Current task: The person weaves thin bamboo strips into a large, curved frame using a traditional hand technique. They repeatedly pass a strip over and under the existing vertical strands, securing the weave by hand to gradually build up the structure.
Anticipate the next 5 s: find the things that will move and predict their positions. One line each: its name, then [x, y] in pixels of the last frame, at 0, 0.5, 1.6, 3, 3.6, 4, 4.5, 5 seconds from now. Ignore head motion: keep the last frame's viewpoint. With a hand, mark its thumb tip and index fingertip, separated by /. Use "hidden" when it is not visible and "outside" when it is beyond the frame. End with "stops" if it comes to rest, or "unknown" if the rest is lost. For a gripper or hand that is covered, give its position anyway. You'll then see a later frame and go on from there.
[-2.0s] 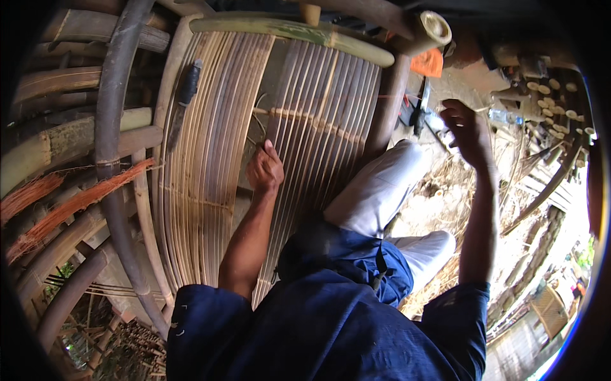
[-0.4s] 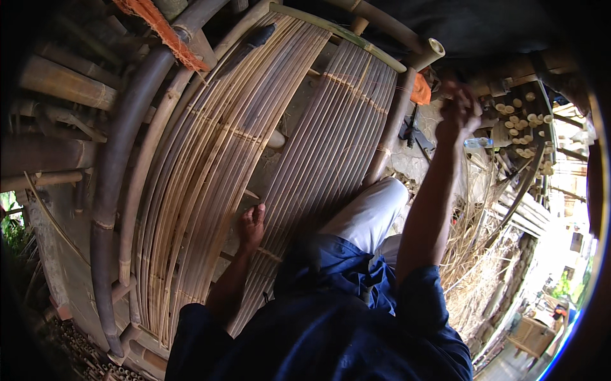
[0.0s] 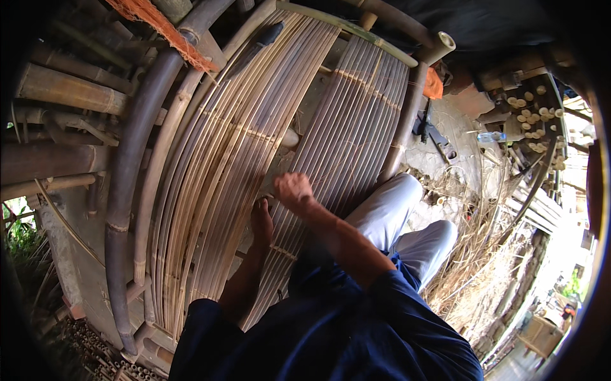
thin reddish binding cord: hidden hidden hidden hidden hidden [267, 254] outside [291, 219]
left hand: [265, 201]/[267, 198] [265, 210]/[266, 214] [277, 203]/[276, 209] [272, 198]/[267, 204] [262, 258]/[264, 245] [266, 259]/[265, 255] outside [230, 249]/[231, 242]
right hand: [281, 185]/[285, 186] [279, 199]/[277, 187] [376, 150]/[374, 145] [289, 246]/[295, 233] [295, 261]/[297, 257] [281, 275]/[286, 273] [259, 321]/[252, 307] [441, 239]/[439, 237]

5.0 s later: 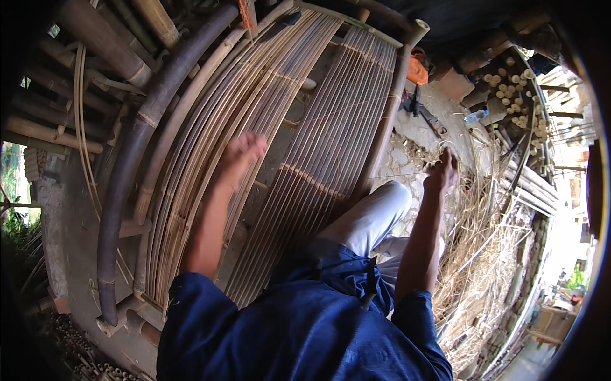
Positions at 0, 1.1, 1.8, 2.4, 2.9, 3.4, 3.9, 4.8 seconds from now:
thin reddish binding cord: [320, 116] [296, 170] [291, 197] [307, 180] [297, 205] [277, 267] [267, 248] [274, 274]
left hand: [262, 142]/[262, 142] [265, 200]/[265, 200] [271, 196]/[271, 203] [273, 200]/[266, 207] [266, 203]/[260, 215] [270, 197]/[263, 209] [235, 274]/[229, 265] [249, 312]/[243, 301]
right hand: [445, 147]/[443, 148] [270, 201]/[256, 186] [332, 180]/[338, 173] [349, 163]/[356, 159] [399, 148]/[401, 138] [332, 208]/[338, 192] [288, 282]/[288, 269] [313, 248]/[300, 251]

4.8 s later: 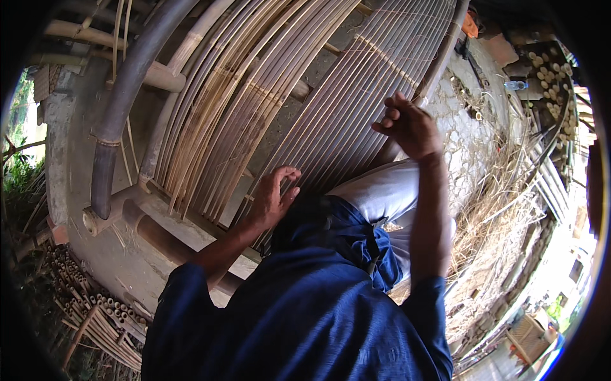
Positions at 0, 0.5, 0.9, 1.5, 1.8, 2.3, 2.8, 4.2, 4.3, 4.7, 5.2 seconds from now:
thin reddish binding cord: [348, 129] [357, 125] [341, 116] [311, 122] [340, 151] [278, 198] [253, 184] [370, 183] [357, 160] [369, 105] [369, 105]
left hand: [300, 186]/[294, 169] [269, 184]/[258, 171] [284, 181]/[281, 173] [197, 112]/[208, 112] [253, 193]/[249, 188] [261, 184]/[265, 184] [253, 186]/[249, 181] [262, 187]/[253, 186] [270, 188]/[250, 181] [320, 128]/[298, 100] [335, 82]/[314, 82]
right hand: [405, 97]/[386, 102] [471, 94]/[471, 93] [403, 38]/[412, 18] [380, 67]/[377, 67] [295, 136]/[299, 133] [266, 190]/[266, 178] [266, 191]/[253, 169] [373, 145]/[370, 149] [377, 134]/[367, 127] [455, 106]/[452, 100] [432, 24]/[438, 14]

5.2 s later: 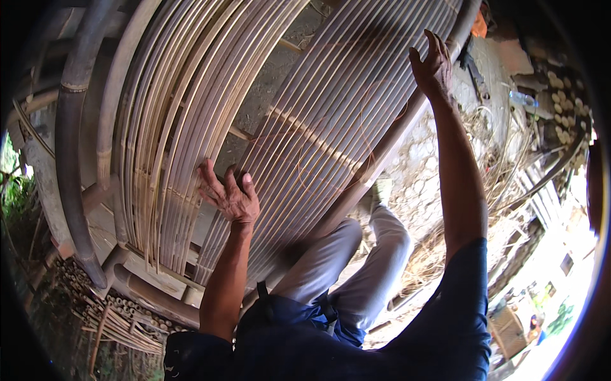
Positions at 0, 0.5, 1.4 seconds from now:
left hand: [248, 174]/[231, 166] [247, 178]/[231, 175] [260, 114]/[235, 114]
right hand: [412, 46]/[427, 29] [411, 23]/[421, 6] [412, 35]/[423, 14]

